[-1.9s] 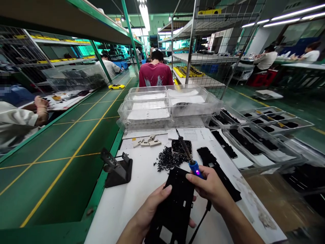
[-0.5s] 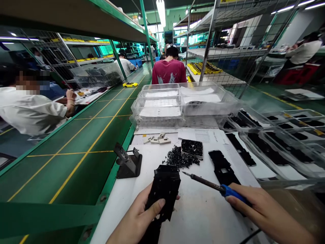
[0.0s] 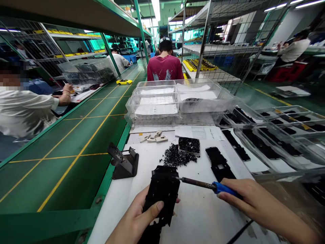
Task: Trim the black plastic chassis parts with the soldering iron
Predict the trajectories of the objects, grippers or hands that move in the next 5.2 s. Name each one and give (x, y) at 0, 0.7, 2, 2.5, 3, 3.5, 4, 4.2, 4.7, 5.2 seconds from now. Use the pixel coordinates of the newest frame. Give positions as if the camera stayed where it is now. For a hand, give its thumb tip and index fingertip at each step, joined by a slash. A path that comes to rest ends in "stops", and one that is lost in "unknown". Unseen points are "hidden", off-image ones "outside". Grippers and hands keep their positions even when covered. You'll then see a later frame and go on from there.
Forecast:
blue-handled soldering iron: (214, 187) (217, 189) (197, 137) (198, 136) (197, 139) (194, 159) (181, 166) (181, 166) (188, 162) (185, 168)
black plastic chassis: (160, 202) (162, 204) (158, 214) (159, 203) (170, 193) (172, 199) (170, 209) (170, 210) (172, 213) (173, 215)
left hand: (165, 198)/(170, 190) (166, 200)/(172, 193) (156, 196)/(163, 186) (161, 179)/(162, 173) (168, 169)/(166, 164) (172, 176)/(169, 170) (177, 189)/(172, 189) (176, 191)/(171, 191) (176, 196)/(172, 193) (173, 187)/(172, 200)
right hand: (216, 193)/(229, 202) (220, 196)/(233, 203) (192, 143)/(194, 142) (193, 139)/(194, 141) (187, 148)/(190, 146) (179, 171)/(181, 171) (170, 179)/(176, 183) (172, 177)/(175, 183) (173, 178)/(183, 175) (173, 183)/(182, 184)

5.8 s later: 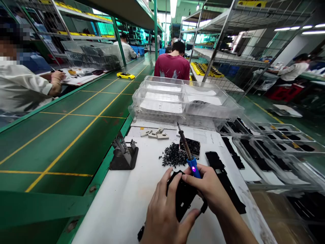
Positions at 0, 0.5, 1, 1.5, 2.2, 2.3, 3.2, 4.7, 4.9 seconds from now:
blue-handled soldering iron: (191, 161) (203, 160) (203, 186) (202, 185) (203, 188) (202, 187) (160, 134) (195, 170) (199, 169)
black plastic chassis: (179, 201) (165, 196) (154, 200) (155, 201) (154, 204) (153, 203) (136, 208) (182, 202) (188, 199)
left hand: (190, 203)/(179, 172) (171, 194)/(167, 170) (140, 189)/(162, 176) (142, 190)/(163, 172) (140, 193)/(165, 176) (140, 193)/(163, 177) (130, 207)/(131, 187) (173, 169)/(180, 160) (178, 167)/(181, 156)
right hand: (181, 174)/(185, 177) (197, 169)/(191, 172) (207, 191)/(212, 199) (206, 189)/(212, 197) (207, 193)/(216, 201) (207, 193)/(215, 200) (159, 139)/(161, 135) (187, 175)/(193, 173) (191, 172)/(198, 169)

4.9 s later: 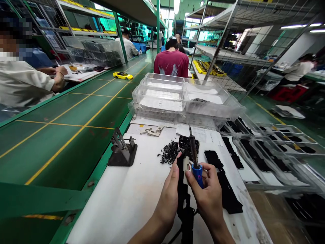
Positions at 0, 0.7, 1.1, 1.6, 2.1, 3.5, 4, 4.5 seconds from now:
blue-handled soldering iron: (197, 167) (190, 144) (191, 147) (192, 149) (191, 151) (195, 156) (223, 167) (219, 183)
black plastic chassis: (184, 197) (179, 171) (180, 174) (180, 174) (178, 173) (175, 171) (160, 181) (165, 187)
small beige metal plate: (187, 170) (181, 149) (182, 152) (182, 153) (181, 153) hidden hidden hidden
left hand: (175, 165)/(179, 154) (172, 142)/(178, 138) (173, 146)/(178, 142) unknown
right hand: (188, 171)/(195, 167) (181, 146)/(187, 149) (182, 149)/(189, 153) (182, 150)/(189, 154) (179, 153)/(185, 158) (182, 158)/(185, 159) (216, 175)/(215, 172) (220, 188)/(231, 196)

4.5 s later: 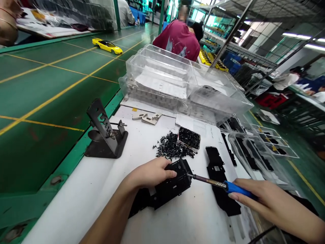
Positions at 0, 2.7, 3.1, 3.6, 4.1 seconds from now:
blue-handled soldering iron: (226, 186) hidden (211, 192) (210, 194) (212, 196)
black plastic chassis: (162, 188) (151, 199) (149, 200) (149, 200) (149, 203)
left hand: (177, 175)/(174, 178) (175, 182)/(167, 189) (174, 182)/(168, 191) (176, 179)/(169, 191) (177, 179)/(167, 188)

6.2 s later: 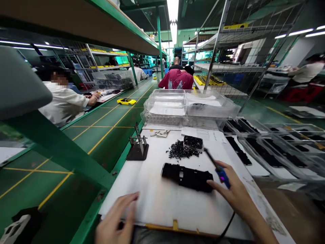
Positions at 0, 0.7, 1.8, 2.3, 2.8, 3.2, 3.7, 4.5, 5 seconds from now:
blue-handled soldering iron: (219, 171) (241, 179) (178, 158) (200, 143) (200, 145) (200, 147) (200, 145) stops
black plastic chassis: (187, 177) (179, 183) (160, 180) (187, 167) (192, 168) (184, 165) (184, 161) (185, 161) (187, 166)
left hand: (130, 206)/(140, 194) (185, 179)/(184, 175) (155, 164)/(169, 167) (186, 146)/(194, 154) (190, 150)/(197, 156) (178, 145)/(192, 151) (178, 144)/(190, 148) (181, 144)/(191, 147) (184, 146)/(189, 149)
right hand: (213, 178)/(214, 169) (224, 177)/(221, 178) (179, 161)/(180, 163) (192, 146)/(194, 149) (192, 148)/(194, 150) (192, 149)/(195, 152) (191, 146)/(194, 152) (192, 146)/(195, 152) (193, 145)/(196, 149)

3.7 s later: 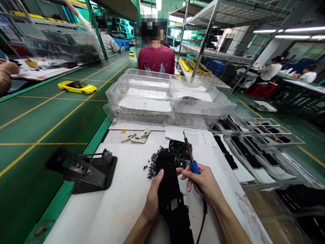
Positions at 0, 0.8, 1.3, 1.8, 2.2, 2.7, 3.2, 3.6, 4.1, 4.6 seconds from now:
blue-handled soldering iron: (193, 165) (193, 166) (196, 167) (191, 170) (192, 171) (191, 171) (190, 170) (191, 172) (188, 175) (197, 168)
black plastic chassis: (172, 197) (173, 200) (176, 203) (179, 207) (180, 210) (181, 211) (180, 211) (178, 211) (175, 215) (172, 216)
left hand: (162, 169)/(179, 168) (167, 170)/(181, 169) (171, 170)/(178, 167) (180, 177)/(183, 163) (179, 178)/(183, 164) (179, 177)/(182, 164) (178, 177)/(183, 164) (180, 179)/(186, 169) (178, 176)/(181, 187) (176, 175)/(179, 186)
right hand: (181, 170)/(185, 175) (183, 168)/(186, 174) (185, 168)/(187, 171) (182, 170)/(182, 172) (182, 170)/(183, 172) (182, 170)/(183, 172) (182, 170)/(182, 173) (182, 172)/(183, 173) (179, 176)/(179, 176) (188, 168)/(187, 170)

